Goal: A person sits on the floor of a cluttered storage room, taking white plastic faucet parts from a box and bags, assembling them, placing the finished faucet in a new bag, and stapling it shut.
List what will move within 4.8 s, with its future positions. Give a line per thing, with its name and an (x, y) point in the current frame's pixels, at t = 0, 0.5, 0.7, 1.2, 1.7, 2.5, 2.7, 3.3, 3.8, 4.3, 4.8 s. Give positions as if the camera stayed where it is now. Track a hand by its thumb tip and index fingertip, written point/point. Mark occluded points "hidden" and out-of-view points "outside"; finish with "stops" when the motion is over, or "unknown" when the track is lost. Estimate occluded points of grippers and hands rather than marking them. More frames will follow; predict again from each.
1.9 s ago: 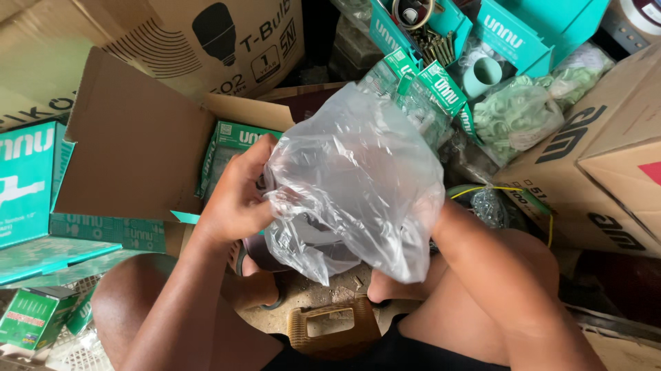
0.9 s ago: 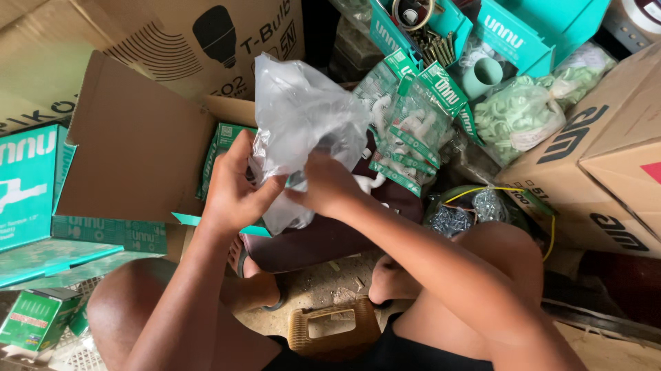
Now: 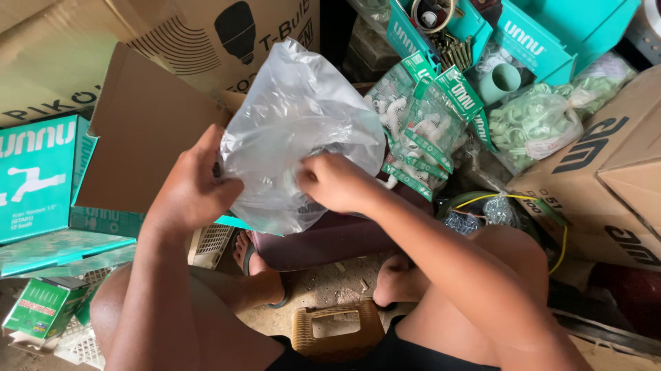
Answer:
large clear plastic bag: (299, 139) (260, 143) (267, 148) (298, 102) (395, 94) (534, 120) (512, 146) (516, 149) (517, 157) stops
small zip bag with white fitting: hidden hidden hidden hidden (257, 135) (265, 124) (269, 124) (281, 133) (298, 136) (345, 147) (351, 154)
left hand: (230, 184)/(230, 154) (198, 184)/(200, 138) (160, 165)/(185, 117) (237, 134)/(250, 140) (254, 106)/(265, 119) (259, 131)/(280, 110) (264, 125)/(278, 117) (281, 121)/(288, 121) (294, 125)/(298, 122) (345, 136)/(345, 127) (339, 142)/(339, 141)
right hand: (298, 177)/(308, 189) (392, 130)/(390, 133) (360, 156)/(360, 156) (362, 125)/(356, 122) (482, 90)/(478, 100) (537, 124)/(580, 77) (501, 151)/(536, 154) (455, 135)/(453, 119) (455, 109)/(458, 92) (358, 145)/(356, 144) (366, 137)/(362, 141)

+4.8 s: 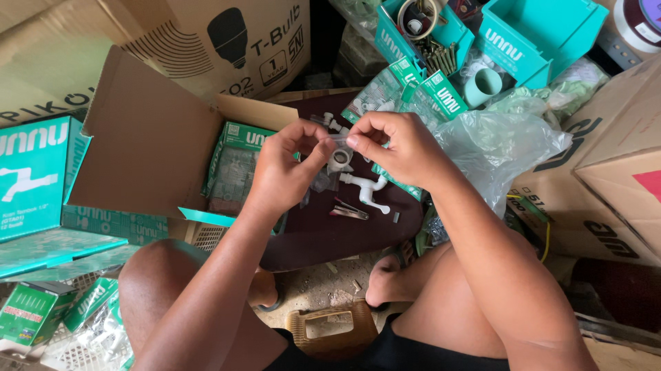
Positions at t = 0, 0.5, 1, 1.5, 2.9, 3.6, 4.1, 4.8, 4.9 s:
small zip bag with white fitting: (340, 154) (348, 160) (334, 159) (337, 186) (333, 178) (333, 178) hidden hidden hidden
green and clear UNNU packaging bag: (238, 168) (238, 168) (238, 168) (238, 168) (266, 168) (269, 157) hidden (296, 152) (317, 165)
left hand: (328, 142)/(328, 141) (336, 150)/(337, 151) (320, 148)/(322, 151) (246, 157)/(232, 151) (227, 141)/(230, 143) (248, 141)/(251, 145) (219, 129)/(225, 135) (305, 146)/(265, 93) (307, 161)/(304, 149)
right hand: (354, 138)/(350, 141) (348, 146)/(348, 147) (347, 144)/(348, 150) (342, 180)/(344, 183) (360, 165)/(356, 151) (350, 166)/(348, 149) (327, 148)/(330, 107) (356, 142)/(350, 130) (362, 144)/(353, 136)

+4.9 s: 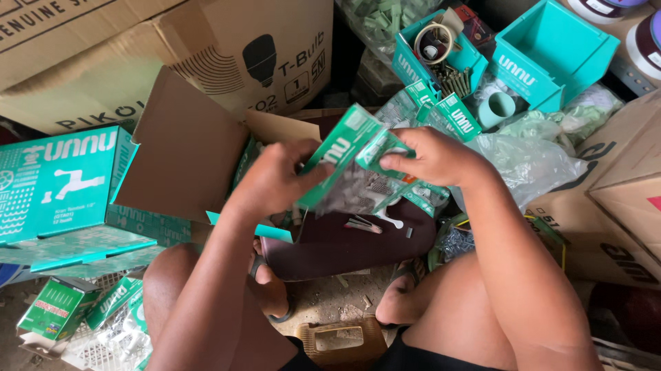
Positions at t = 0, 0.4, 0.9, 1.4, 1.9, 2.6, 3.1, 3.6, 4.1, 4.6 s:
green and clear UNNU packaging bag: (356, 165) (350, 158) (364, 135) (365, 128) (398, 175) (382, 164) (377, 180) (376, 155) (374, 167) (358, 163)
left hand: (331, 171)/(328, 160) (333, 166)/(337, 147) (313, 123)/(329, 112) (325, 140)/(323, 158) (351, 174)/(352, 180) (349, 177)/(345, 182) (335, 179)/(335, 181) (321, 177)/(319, 160) (343, 165)/(331, 150) (352, 158)/(317, 154)
right hand: (382, 157)/(373, 150) (365, 163)/(367, 108) (341, 186)/(352, 119) (403, 107)/(436, 79) (357, 152)/(355, 144) (356, 160)/(364, 137) (399, 115)/(394, 120) (382, 124)/(381, 127) (362, 149)/(356, 152) (361, 153)/(363, 150)

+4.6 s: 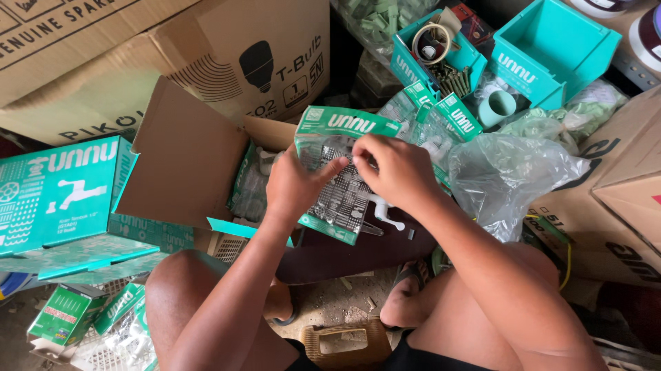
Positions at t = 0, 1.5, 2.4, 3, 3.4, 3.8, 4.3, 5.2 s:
green and clear UNNU packaging bag: (341, 175) (350, 215) (308, 146) (312, 145) (314, 142) (309, 138) (343, 198) (336, 202)
white plastic faucet: (383, 210) (383, 210) (378, 208) (372, 204) (375, 194) (399, 185) (367, 233) (366, 215)
left hand: (348, 163)/(314, 159) (320, 180)/(321, 118) (274, 139)/(265, 155) (279, 137)/(262, 157) (275, 136)/(261, 155) (269, 134)/(258, 152) (327, 177)/(315, 182) (320, 171)/(314, 186)
right hand: (358, 157)/(359, 154) (372, 155)/(355, 141) (370, 217)/(390, 208) (376, 219)/(388, 213) (389, 204)/(393, 206) (397, 186)/(414, 180) (354, 245)/(333, 194) (354, 222)/(349, 184)

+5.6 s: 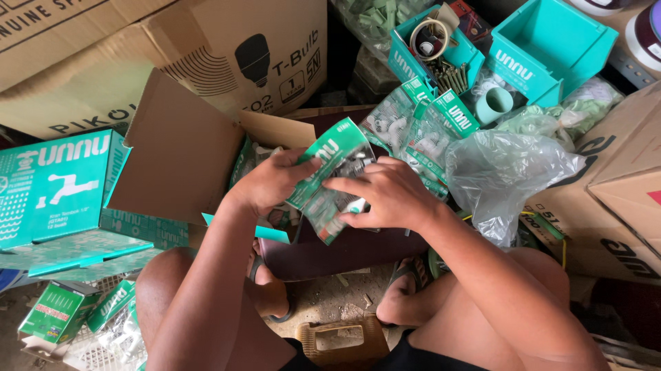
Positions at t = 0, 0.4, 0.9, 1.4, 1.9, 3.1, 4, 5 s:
green and clear UNNU packaging bag: (330, 180) (335, 178) (337, 171) (340, 145) (344, 151) (354, 179) (360, 185) (349, 172)
white plastic faucet: (356, 207) (353, 205) (350, 212) (361, 186) (355, 173) (373, 182) (369, 180) (352, 175)
left hand: (326, 159)/(330, 172) (317, 161)/(314, 161) (305, 160)/(306, 156) (314, 163)/(310, 146) (330, 168)/(321, 157) (337, 170)/(338, 164) (343, 174)/(342, 172) (338, 167)/(332, 163)
right hand: (341, 215)/(327, 183) (340, 205)/(355, 193) (346, 206)/(352, 200) (374, 163)/(370, 178) (376, 155)/(373, 164) (379, 152)/(375, 152) (374, 164)/(372, 159) (370, 149)/(369, 149)

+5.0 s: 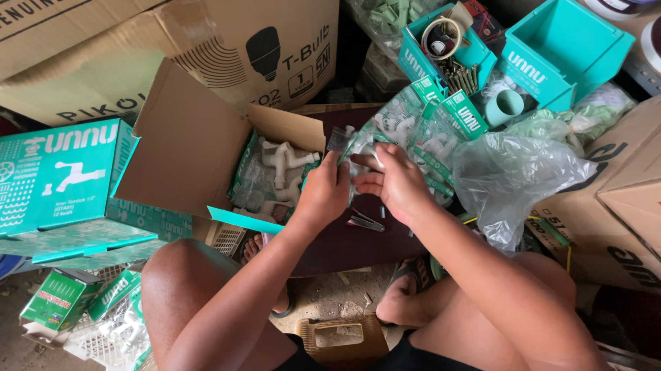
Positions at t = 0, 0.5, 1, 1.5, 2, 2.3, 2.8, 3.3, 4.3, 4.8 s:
small zip bag with white fitting: hidden hidden (348, 191) (348, 189) (361, 170) (366, 152) (352, 168) (366, 186) (398, 118) hidden
green and clear UNNU packaging bag: (356, 170) (353, 180) (315, 149) (313, 146) (317, 148) (326, 157) (342, 170) (334, 196) (386, 128) (375, 124)
white plastic faucet: (359, 173) (353, 193) (316, 166) (315, 164) (317, 167) (324, 174) (336, 183) (339, 213) (385, 179) (371, 177)
left hand: (345, 165)/(340, 160) (335, 162)/(334, 154) (287, 141)/(290, 141) (289, 139)/(293, 140) (296, 142)/(299, 142) (310, 145)/(310, 142) (326, 154)/(328, 149) (320, 170)/(333, 168) (338, 153)/(345, 162) (321, 141)/(335, 134)
right hand: (379, 147)/(377, 147) (387, 185)/(383, 170) (378, 156)/(380, 143) (355, 194)/(349, 191) (366, 181)/(362, 165) (379, 157)/(377, 137) (358, 171)/(350, 170) (372, 198)/(357, 176) (420, 125)/(422, 129) (443, 127)/(408, 119)

